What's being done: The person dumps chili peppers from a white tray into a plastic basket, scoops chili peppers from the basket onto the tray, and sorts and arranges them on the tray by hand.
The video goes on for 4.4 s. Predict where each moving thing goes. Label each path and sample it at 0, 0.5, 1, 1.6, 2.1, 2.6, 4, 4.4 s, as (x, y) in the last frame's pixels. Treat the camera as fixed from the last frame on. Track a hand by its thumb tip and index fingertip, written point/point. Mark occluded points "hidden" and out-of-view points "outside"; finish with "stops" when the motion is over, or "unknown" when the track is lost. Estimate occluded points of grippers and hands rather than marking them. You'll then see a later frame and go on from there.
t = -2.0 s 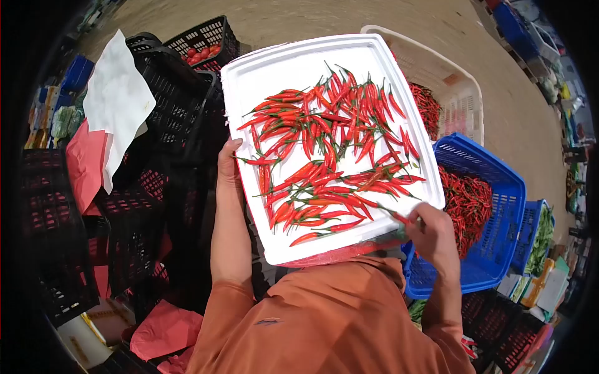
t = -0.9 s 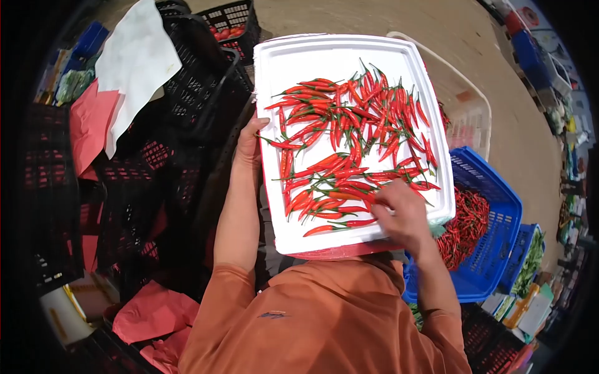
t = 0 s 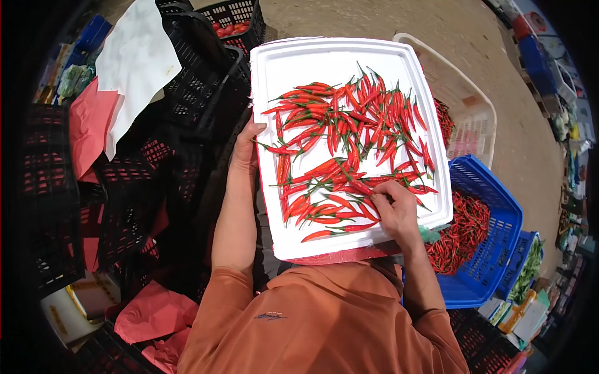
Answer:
right hand: (377, 195)/(376, 193) (427, 312)/(425, 309) (381, 335)/(381, 332) (354, 217)/(354, 200) (341, 224)/(337, 197) (335, 249)/(331, 223) (430, 185)/(430, 186) (426, 187)/(427, 177)

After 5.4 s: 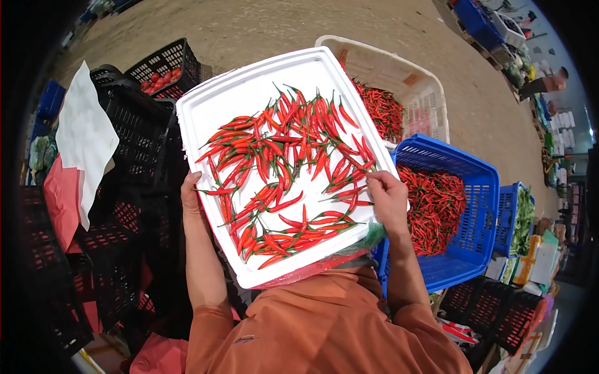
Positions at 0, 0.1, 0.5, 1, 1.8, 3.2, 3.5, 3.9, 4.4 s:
left hand: (198, 175)/(212, 154) (197, 175)/(211, 154) (198, 174)/(210, 153) (197, 173)/(209, 150) (198, 174)/(209, 153) (201, 174)/(215, 157) (200, 190)/(208, 165) (199, 182)/(204, 159) (193, 186)/(184, 173)
right hand: (370, 183)/(366, 177) (368, 175)/(371, 164) (357, 168)/(361, 165) (368, 163)/(358, 165) (429, 295)/(426, 294) (389, 183)/(396, 164) (316, 177)/(313, 147) (316, 185)/(310, 172) (329, 177)/(328, 157)

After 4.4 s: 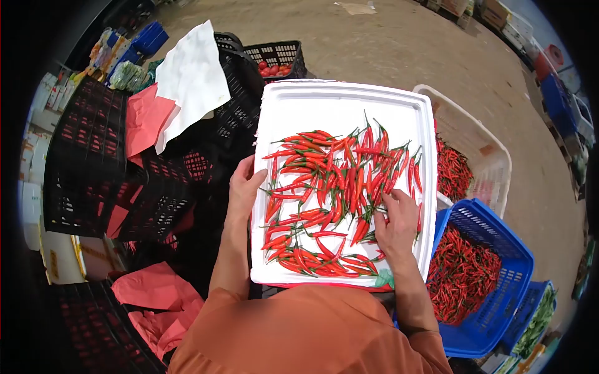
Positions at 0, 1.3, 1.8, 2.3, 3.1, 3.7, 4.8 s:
white foam tray: (344, 184) (332, 182) stops
left hand: (266, 172)/(262, 158) (303, 159)/(305, 141) (300, 168)/(296, 156) (319, 200)/(315, 190) (307, 213)/(309, 204) (320, 218)/(316, 211) (336, 224)/(335, 215)
right hand: (380, 213)/(386, 196) (385, 192)/(393, 173) (376, 198)/(384, 179) (352, 201)/(356, 187) (358, 201)/(359, 191) unknown

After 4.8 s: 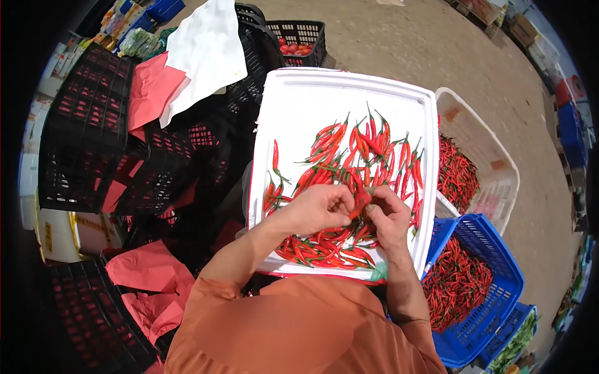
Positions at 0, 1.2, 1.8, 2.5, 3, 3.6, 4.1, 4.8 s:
red chili pepper: hidden hidden hidden hidden hidden hidden (405, 182) (429, 181)
left hand: (349, 222)/(349, 212) (275, 135)/(283, 130) (273, 132)/(281, 127) stops
right hand: (368, 205)/(368, 193) (383, 349)/(384, 347) (390, 333)/(394, 334) (377, 221)/(382, 213) (408, 201)/(409, 184) (402, 191)/(405, 185) (401, 187)/(404, 180) (430, 183)/(426, 181)

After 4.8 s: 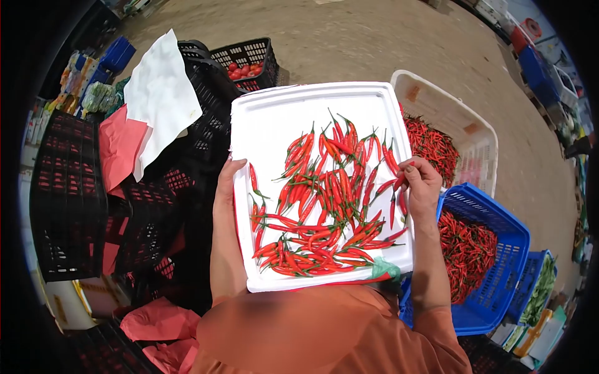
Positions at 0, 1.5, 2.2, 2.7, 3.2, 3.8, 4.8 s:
red chili pepper: (385, 187) (385, 187) (400, 186) hidden hidden hidden hidden
right hand: (406, 166)/(401, 166) (389, 345)/(390, 343) (402, 195)/(407, 190) (398, 365)/(398, 364) (377, 233)/(382, 211) (364, 203)/(361, 189) (322, 178)/(326, 146)

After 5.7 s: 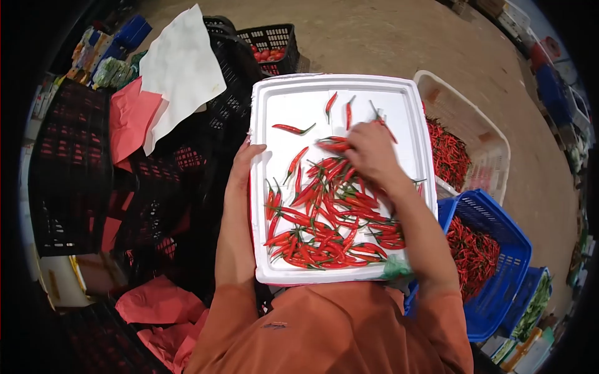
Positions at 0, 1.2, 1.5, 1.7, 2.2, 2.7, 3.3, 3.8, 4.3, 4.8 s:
pile of red chili peppers: (337, 206) (338, 185) (338, 184) (338, 183) (342, 175) (344, 175) (342, 171) (342, 169) (341, 164) (349, 168)
right hand: (350, 150)/(353, 144) (394, 160)/(395, 136) (390, 204)/(392, 177) (364, 185)/(361, 156) (328, 258)/(317, 242) (323, 221)/(314, 207) (338, 254)/(325, 234) (411, 212)/(415, 192) (395, 195)/(396, 170) (317, 251)/(311, 239)

